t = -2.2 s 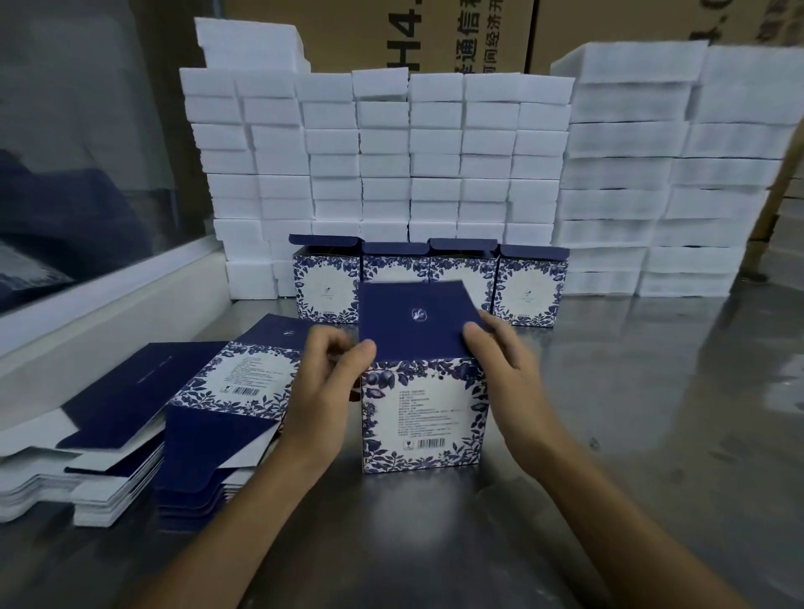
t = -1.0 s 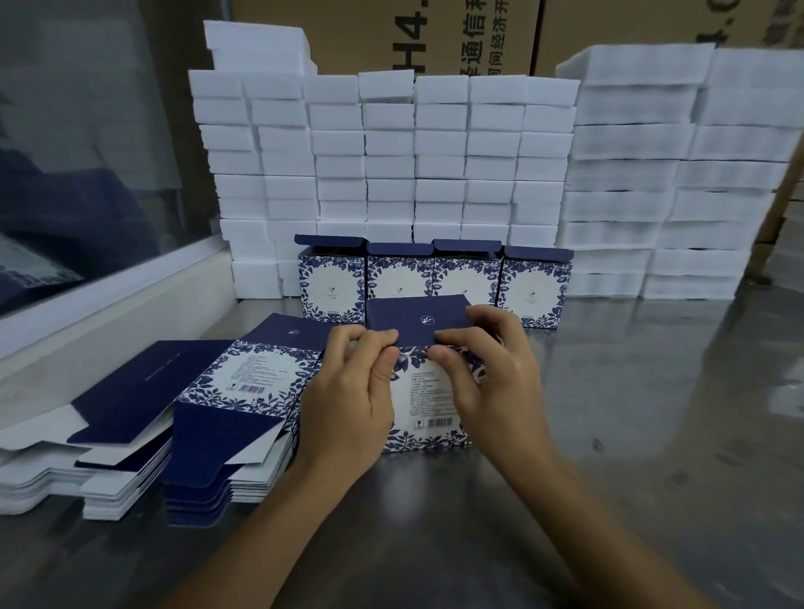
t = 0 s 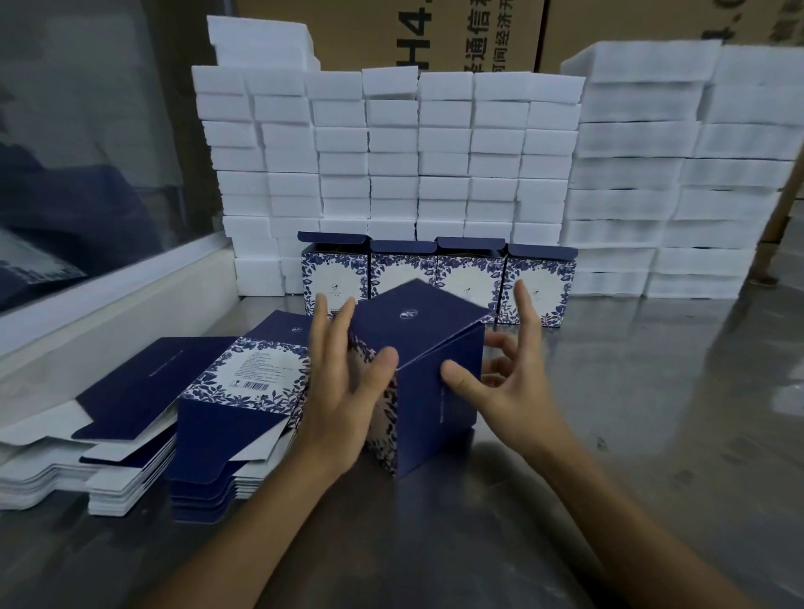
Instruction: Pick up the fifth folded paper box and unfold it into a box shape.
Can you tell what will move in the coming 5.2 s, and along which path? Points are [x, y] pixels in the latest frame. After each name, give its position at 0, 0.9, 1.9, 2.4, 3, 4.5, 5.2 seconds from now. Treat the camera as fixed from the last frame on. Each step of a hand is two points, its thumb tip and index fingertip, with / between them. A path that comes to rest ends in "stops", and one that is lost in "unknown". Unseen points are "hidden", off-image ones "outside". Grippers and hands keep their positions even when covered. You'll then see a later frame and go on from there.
navy floral paper box: [415, 374] [412, 377] [428, 372] [431, 369] [448, 361] [613, 305] [617, 299]
left hand: [387, 347]/[359, 293] [375, 332]/[354, 292] [398, 348]/[406, 328] [385, 343]/[393, 325] [427, 377]/[419, 309] [449, 424]/[445, 416] [452, 425]/[445, 415]
right hand: [444, 364]/[516, 279] [462, 344]/[487, 294] [446, 347]/[445, 334] [474, 345]/[470, 330] [429, 354]/[450, 323] [585, 300]/[614, 277] [596, 301]/[625, 269]

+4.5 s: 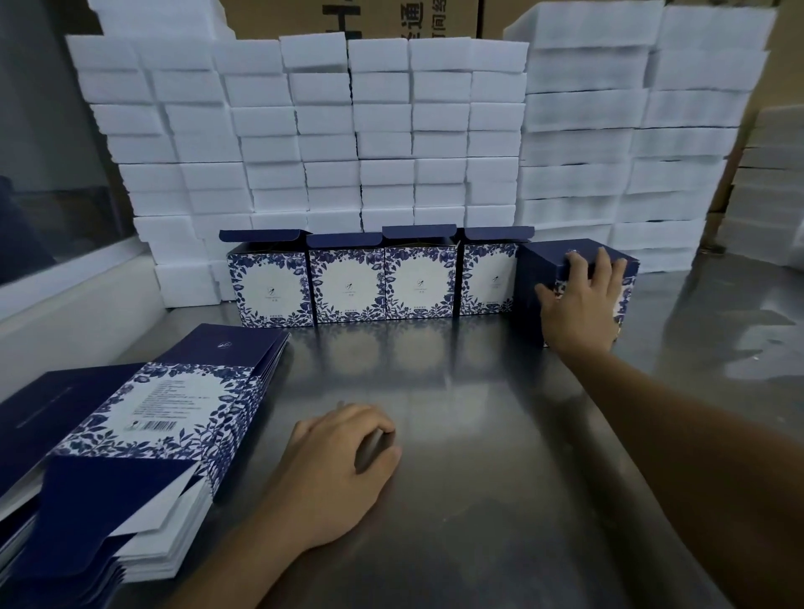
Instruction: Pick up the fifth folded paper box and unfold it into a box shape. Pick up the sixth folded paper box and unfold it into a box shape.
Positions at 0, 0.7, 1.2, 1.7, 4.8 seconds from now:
navy floral paper box: [572, 289] [577, 280] [560, 267] stops
navy floral paper box: [153, 424] [153, 424] [153, 424] [153, 424] [413, 381]
left hand: [399, 442]/[394, 433] [402, 444]/[394, 433] [401, 445]/[398, 429] [400, 440]/[397, 432] [275, 353]/[327, 361]
right hand: [543, 285]/[571, 258] [555, 284]/[582, 248] [496, 325]/[509, 317] [476, 357]/[482, 355] [541, 310]/[532, 307]

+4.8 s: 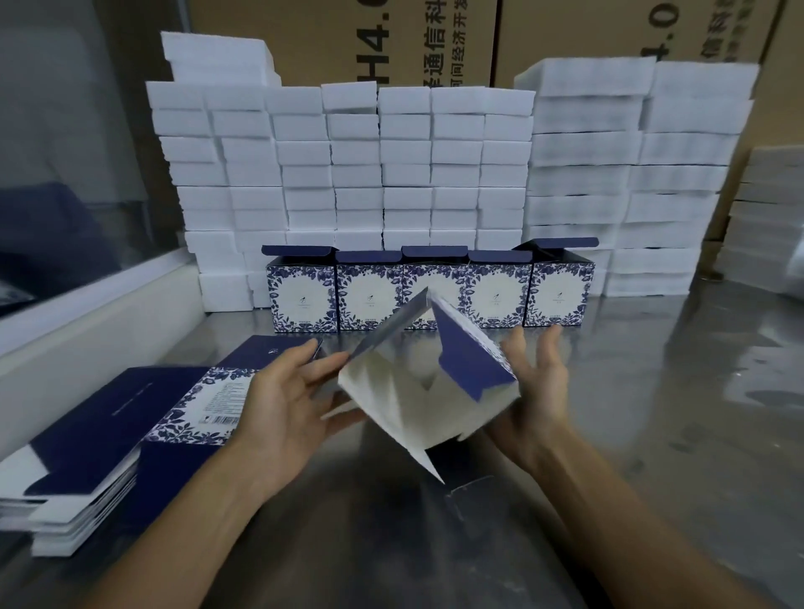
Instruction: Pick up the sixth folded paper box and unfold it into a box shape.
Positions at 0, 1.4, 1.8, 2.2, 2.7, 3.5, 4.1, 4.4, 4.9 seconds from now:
navy floral paper box: [430, 377] [396, 356] [391, 353] [380, 342] [386, 343] [378, 328] [387, 337] [396, 343] [396, 351]
left hand: [321, 345]/[359, 356] [321, 342]/[340, 348] [321, 349]/[331, 367] [320, 357]/[329, 356] [324, 356]/[327, 399] [368, 385]/[385, 417] [383, 396]/[391, 427] [373, 401]/[389, 432] [363, 404]/[377, 435]
right hand: [539, 320]/[533, 319] [482, 330]/[481, 328] [492, 340]/[476, 333] [429, 380]/[430, 351] [440, 362]/[436, 355] [421, 372]/[418, 389] [399, 389]/[410, 437] [434, 362]/[438, 413] [467, 355]/[469, 399]

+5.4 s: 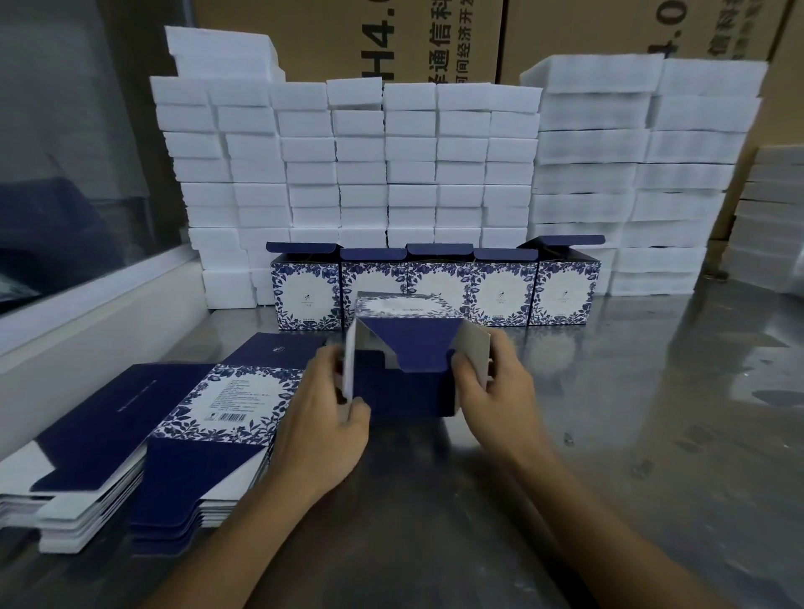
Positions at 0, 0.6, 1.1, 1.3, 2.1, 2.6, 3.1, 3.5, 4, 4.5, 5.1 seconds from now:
navy floral paper box: [404, 355] [380, 356] [388, 361] [392, 363] [391, 361] [391, 361] [410, 366] [402, 372] [404, 371] [408, 367] [417, 363]
left hand: [362, 394]/[360, 351] [365, 348]/[350, 348] [370, 357]/[357, 360] [368, 352]/[359, 348] [368, 350]/[357, 350] [362, 350]/[354, 352] [355, 353]/[382, 337] [368, 362]/[346, 398] [379, 376]/[338, 422] [385, 404]/[357, 425] [382, 398]/[376, 391]
right hand: [454, 352]/[456, 337] [428, 359]/[428, 332] [439, 360]/[449, 369] [431, 353]/[457, 374] [432, 374]/[447, 393] [425, 412]/[442, 409] [457, 336]/[452, 349] [446, 340]/[446, 357] [448, 339]/[443, 352] [451, 336]/[449, 350] [473, 328]/[448, 348]

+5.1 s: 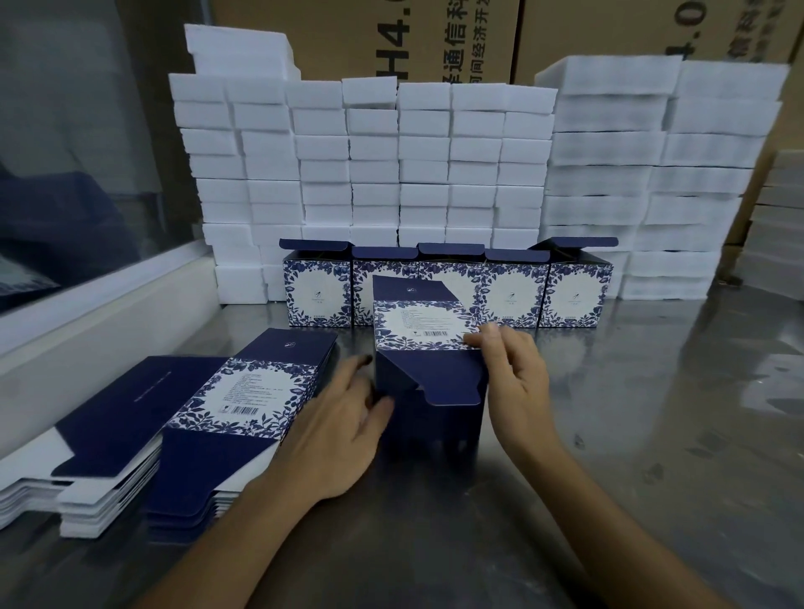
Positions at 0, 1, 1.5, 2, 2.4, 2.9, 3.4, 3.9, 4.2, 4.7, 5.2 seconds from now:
navy floral paper box: [428, 362] [410, 364] [410, 367] [408, 363] [407, 362] [399, 367] [408, 369] [405, 341] [399, 333] [409, 351] [398, 331]
left hand: [393, 395]/[386, 389] [388, 359]/[391, 347] [383, 358]/[387, 345] [373, 356]/[379, 343] [393, 374]/[360, 323] [392, 397]/[350, 338] [395, 400]/[346, 335] [346, 351]/[352, 350] [383, 372]/[340, 336] [380, 368]/[362, 374] [414, 410]/[347, 347]
right hand: [485, 328]/[459, 347] [408, 360]/[398, 353] [431, 356]/[433, 349] [447, 357]/[445, 336] [450, 356]/[451, 332] [423, 396]/[434, 335] [425, 397]/[441, 339] [451, 361]/[451, 342] [461, 374]/[457, 330] [459, 343]/[427, 353] [448, 348]/[444, 370]

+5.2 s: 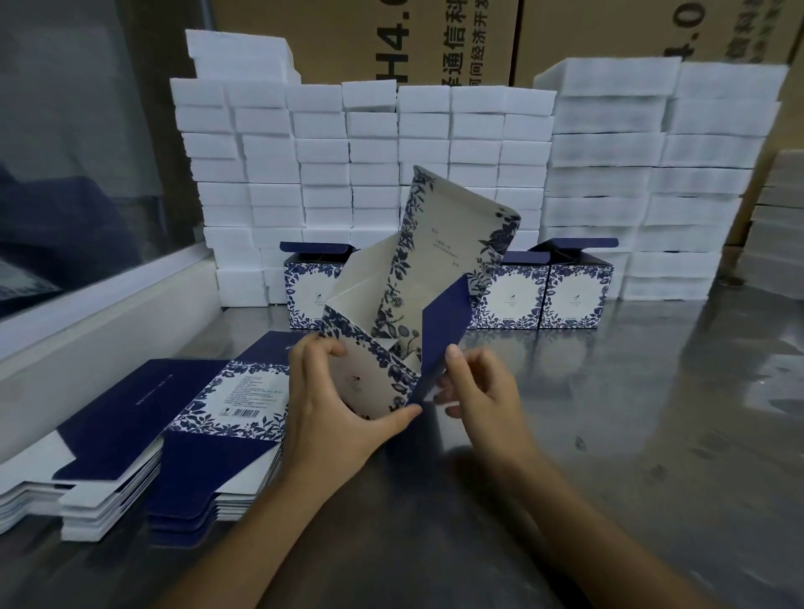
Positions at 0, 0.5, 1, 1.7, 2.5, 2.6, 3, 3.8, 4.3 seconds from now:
navy floral paper box: [400, 333] [390, 341] [407, 355] [419, 353] [425, 354] [424, 355] [422, 336] [407, 352] [404, 352]
left hand: [415, 412]/[348, 349] [403, 418]/[359, 350] [418, 428]/[372, 354] [432, 433]/[375, 341] [428, 399]/[387, 311] [420, 394]/[407, 340] [379, 368]/[358, 397] [350, 366]/[329, 402] [329, 349]/[323, 385]
right hand: [449, 350]/[445, 372] [429, 379]/[441, 426] [460, 377]/[478, 403] [484, 344]/[472, 378] [477, 334]/[455, 340] [475, 340]/[463, 344] [472, 343]/[477, 327] [462, 343]/[459, 311] [469, 339]/[456, 315]

